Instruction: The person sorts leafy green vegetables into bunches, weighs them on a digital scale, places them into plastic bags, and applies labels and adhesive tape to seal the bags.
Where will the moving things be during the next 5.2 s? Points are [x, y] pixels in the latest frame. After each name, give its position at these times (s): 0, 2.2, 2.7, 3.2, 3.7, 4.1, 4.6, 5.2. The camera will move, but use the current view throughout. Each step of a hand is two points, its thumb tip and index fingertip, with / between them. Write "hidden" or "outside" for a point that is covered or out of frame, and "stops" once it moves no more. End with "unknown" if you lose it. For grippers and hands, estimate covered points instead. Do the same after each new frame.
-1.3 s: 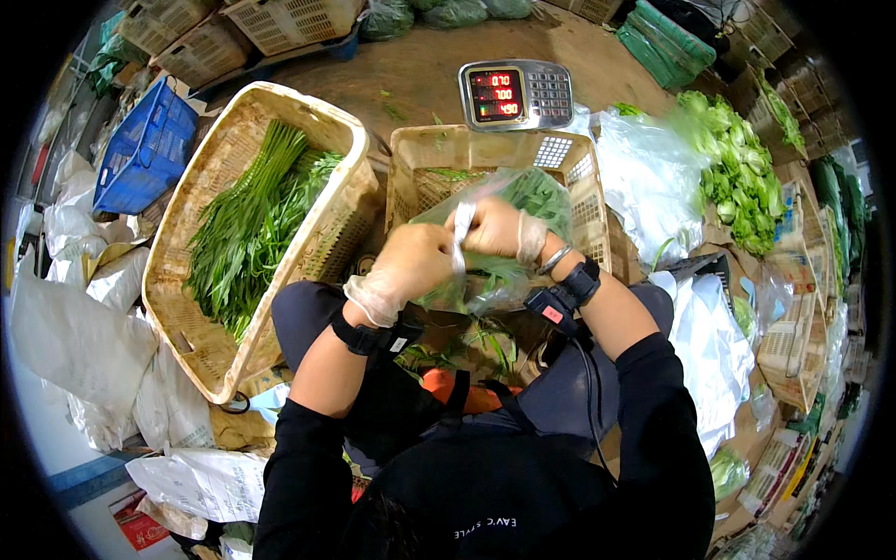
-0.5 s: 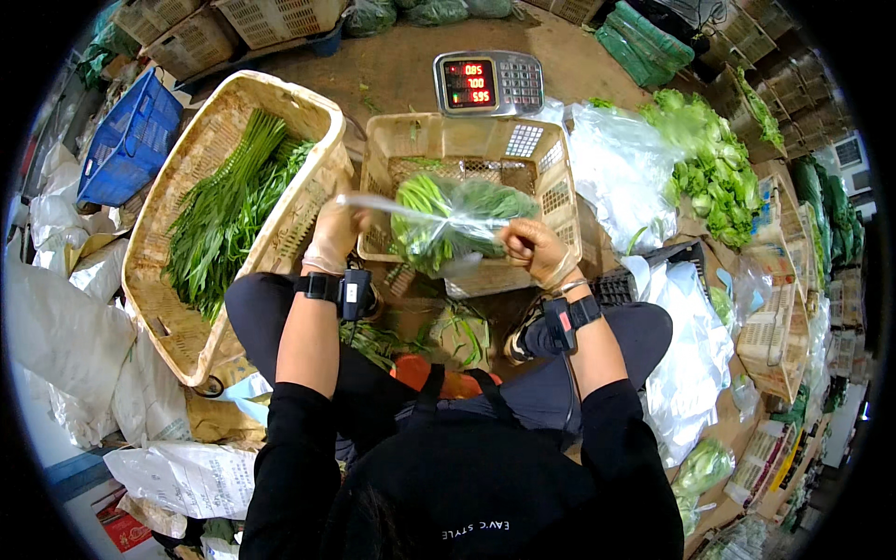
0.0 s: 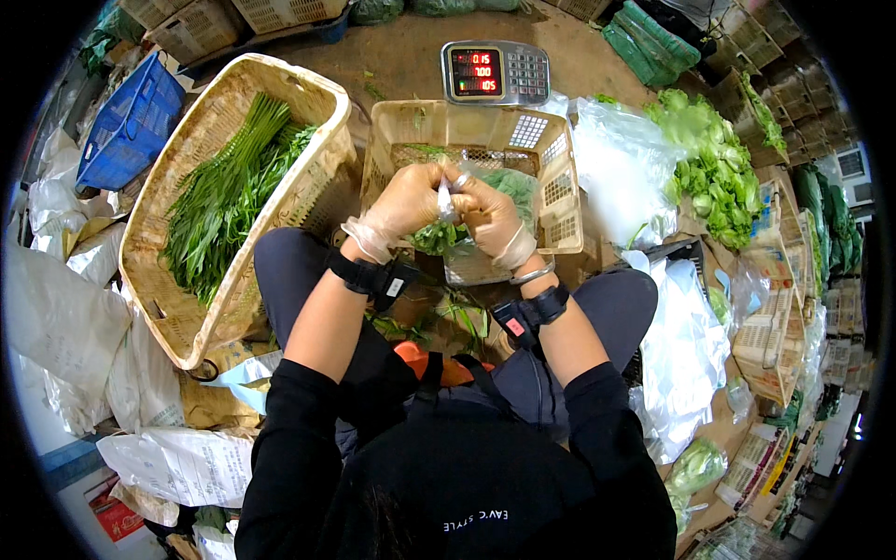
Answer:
long pale blue label backing strip: [249, 378] [249, 378] [267, 366] [241, 384] [253, 379] [275, 366] [275, 365] [232, 387]
left hand: [471, 204]/[461, 198] [327, 356]/[339, 356] [312, 404]/[306, 414] [282, 411]/[283, 409] [283, 416]/[282, 412] [295, 424]/[294, 430] [346, 352]/[335, 347] [289, 383]/[276, 375]
right hand: [455, 208]/[447, 169] [349, 303]/[336, 298] [330, 304]/[320, 298] [323, 309]/[312, 304] [325, 312]/[312, 310] [323, 312]/[308, 311] [321, 311]/[310, 310] [262, 387]/[250, 376]

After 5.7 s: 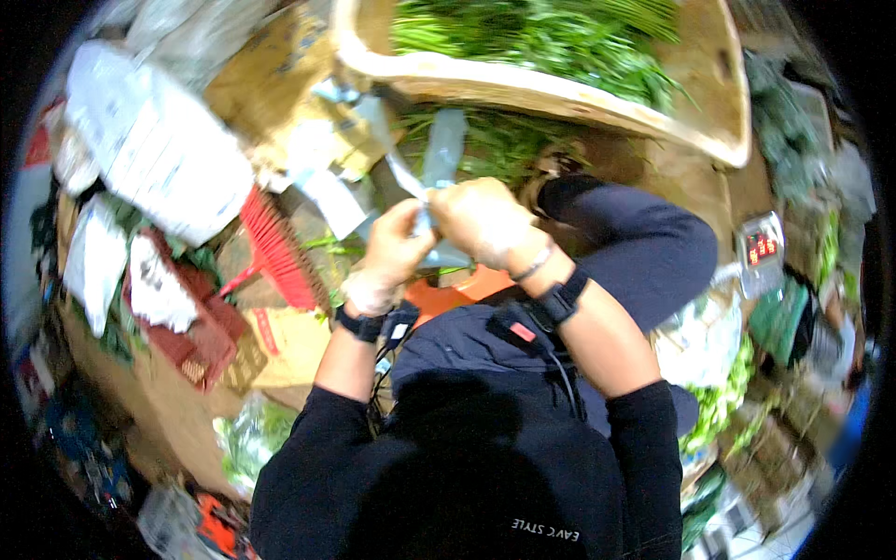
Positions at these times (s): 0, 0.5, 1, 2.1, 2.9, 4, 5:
clear plastic bag of leafy greens: hidden [694, 283] [702, 293] [723, 365] [618, 527] [662, 505] [703, 513]
long pale blue label backing strip: [399, 168] [399, 165] [457, 224] stops
white printed adhesive label: [426, 216] [763, 321] [686, 295] [726, 356] [594, 539] [626, 494] [668, 474]
left hand: [438, 233]/[435, 203] [404, 232]/[397, 226] [567, 173]/[575, 145] [710, 267]/[725, 236] [647, 421]/[650, 401] [648, 472]/[641, 463] [675, 475]/[661, 458]
right hand: [444, 212]/[450, 209] [767, 322]/[768, 320] [644, 307]/[667, 286] [742, 329]/[747, 327] [696, 496]/[708, 489] [584, 499]/[571, 474] [677, 486]/[691, 473]

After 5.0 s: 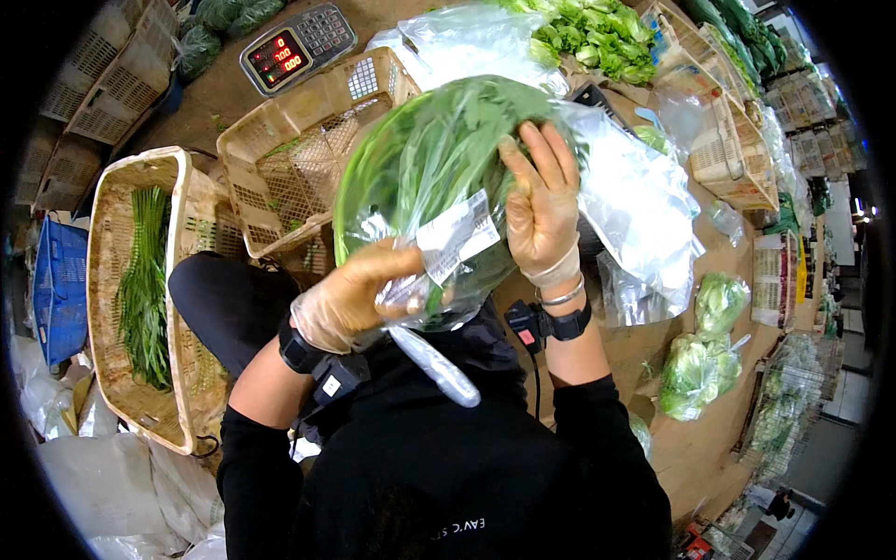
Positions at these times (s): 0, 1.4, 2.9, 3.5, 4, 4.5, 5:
clear plastic bag of leafy greens: [448, 193] [431, 164] [406, 152] [414, 203] [408, 234] [407, 233] [394, 240]
white printed adhesive label: [456, 235] [471, 161] [452, 157] [512, 189] [498, 211] [498, 216] [435, 201]
left hand: [412, 257]/[438, 244] [418, 212]/[431, 162] [416, 188]/[434, 184] [483, 278]/[498, 253] [486, 297]/[491, 278] [480, 300]/[493, 269] [440, 274]/[447, 252]
right hand: [510, 192]/[509, 142] [481, 214]/[468, 198] [444, 202]/[444, 162] [515, 248]/[507, 221] [510, 283]/[507, 258] [505, 281]/[498, 256] [553, 235]/[548, 215]

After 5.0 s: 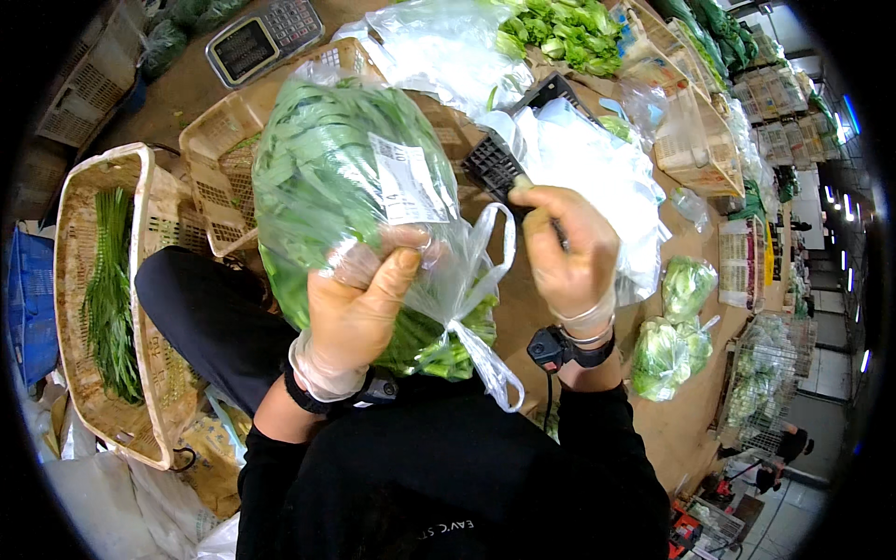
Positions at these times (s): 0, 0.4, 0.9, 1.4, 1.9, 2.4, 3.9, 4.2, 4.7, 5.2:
clear plastic bag of leafy greens: [367, 224] [306, 255] [211, 312] [295, 311] [277, 287] [260, 283] [265, 275] [265, 271] [247, 270] [305, 299]
white printed adhesive label: [409, 182] [260, 220] [304, 383] [304, 293] [300, 255] [275, 241] [287, 240] [278, 234] [277, 222] [369, 264]
left hand: [416, 257]/[422, 234] [306, 289]/[311, 264] [285, 474]/[277, 451] [279, 355]/[301, 358] [313, 342]/[318, 312] [306, 331]/[310, 287] [318, 314]/[320, 293] [323, 309]/[326, 279] [320, 336]/[322, 301] [349, 329]/[388, 295]
right hand: [530, 215]/[524, 194] [429, 227]/[413, 206] [392, 367]/[402, 323] [355, 356]/[333, 348] [346, 301]/[313, 302] [320, 269]/[283, 276] [318, 248]/[315, 248] [310, 264]/[281, 254] [317, 266]/[296, 261] [410, 297]/[400, 290]

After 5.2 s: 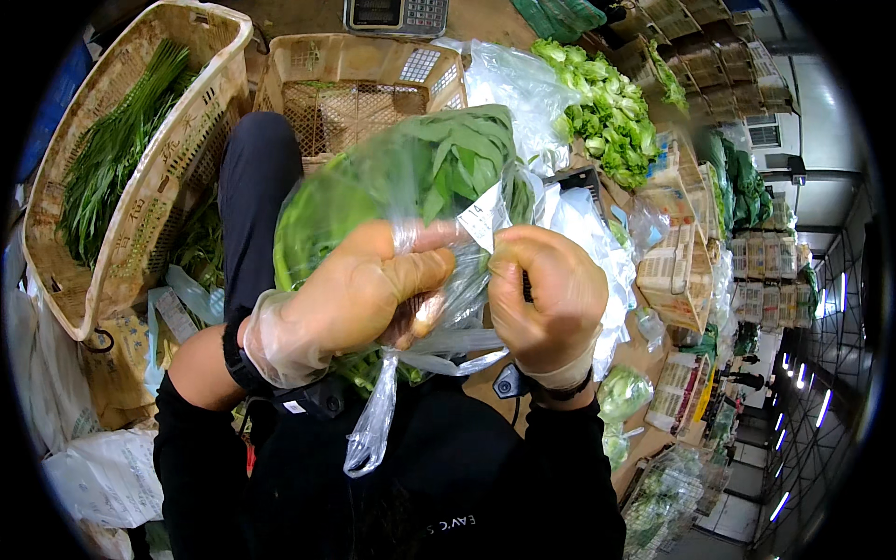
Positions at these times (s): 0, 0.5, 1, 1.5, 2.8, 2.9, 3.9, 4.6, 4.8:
clear plastic bag of leafy greens: [406, 217] [377, 197] [382, 178] [419, 162] [475, 218] [472, 217] [468, 230] [455, 211] [453, 209]
white printed adhesive label: [484, 217] [441, 169] [428, 150] [462, 119] [447, 166] [444, 165] [422, 149] [417, 162] [433, 150]
left hand: [445, 257]/[471, 252] [424, 249]/[431, 244] [426, 240]/[432, 219] [455, 186]/[472, 171] [430, 214]/[449, 181] [430, 216]/[449, 181] [411, 201]/[423, 195] [378, 153]/[386, 155] [447, 201]/[388, 177]
right hand: [499, 258]/[504, 246] [449, 245]/[454, 199] [446, 190]/[448, 176] [483, 200]/[489, 202] [478, 216]/[474, 226] [476, 214]/[472, 224] [476, 219]/[460, 221] [478, 215]/[470, 217] [474, 213]/[470, 217]

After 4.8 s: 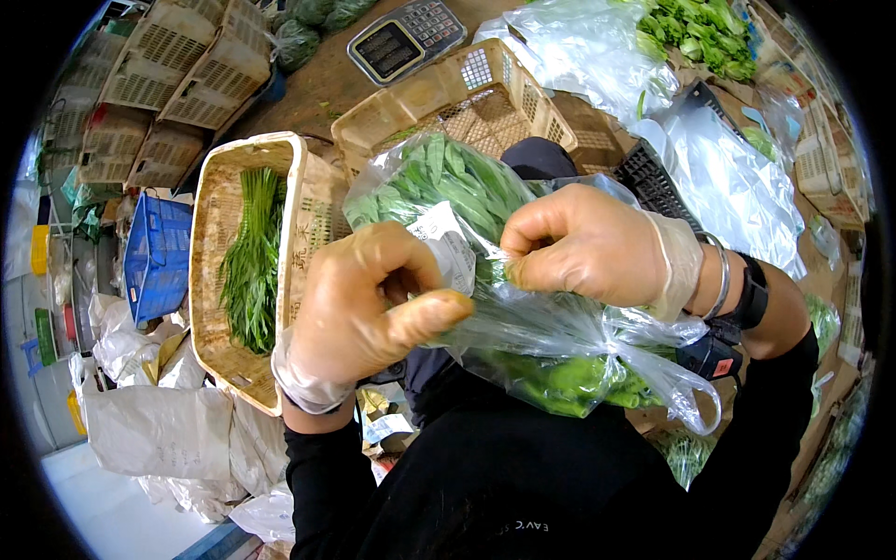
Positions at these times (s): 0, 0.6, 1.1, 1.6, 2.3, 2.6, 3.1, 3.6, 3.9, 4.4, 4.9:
clear plastic bag of leafy greens: [497, 287] [506, 288] [505, 299] [502, 286] [497, 300] [499, 306] [494, 303] [499, 300] [499, 296] [497, 284] [504, 292]
white printed adhesive label: [445, 248] [445, 243] [446, 236] [449, 242] [449, 231] [453, 228] [458, 238] [469, 240] [463, 230] [462, 229] [460, 219]
left hand: [471, 301]/[422, 290] [446, 261]/[427, 274] [452, 254]/[436, 269] [451, 261]/[429, 273] [457, 252]/[443, 265] [465, 254]/[451, 262] [459, 251]/[444, 266] [463, 247]/[448, 262] [471, 243]/[454, 268] [496, 289]/[447, 281] [485, 268]/[462, 270]
right hand: [518, 284]/[522, 283] [534, 268]/[542, 272] [485, 278]/[534, 275] [484, 268]/[520, 267] [506, 282]/[516, 264] [493, 287]/[498, 263] [498, 278]/[509, 271] [527, 276]/[534, 278] [521, 306]/[538, 268] [519, 312]/[542, 276] [530, 303]/[549, 280]

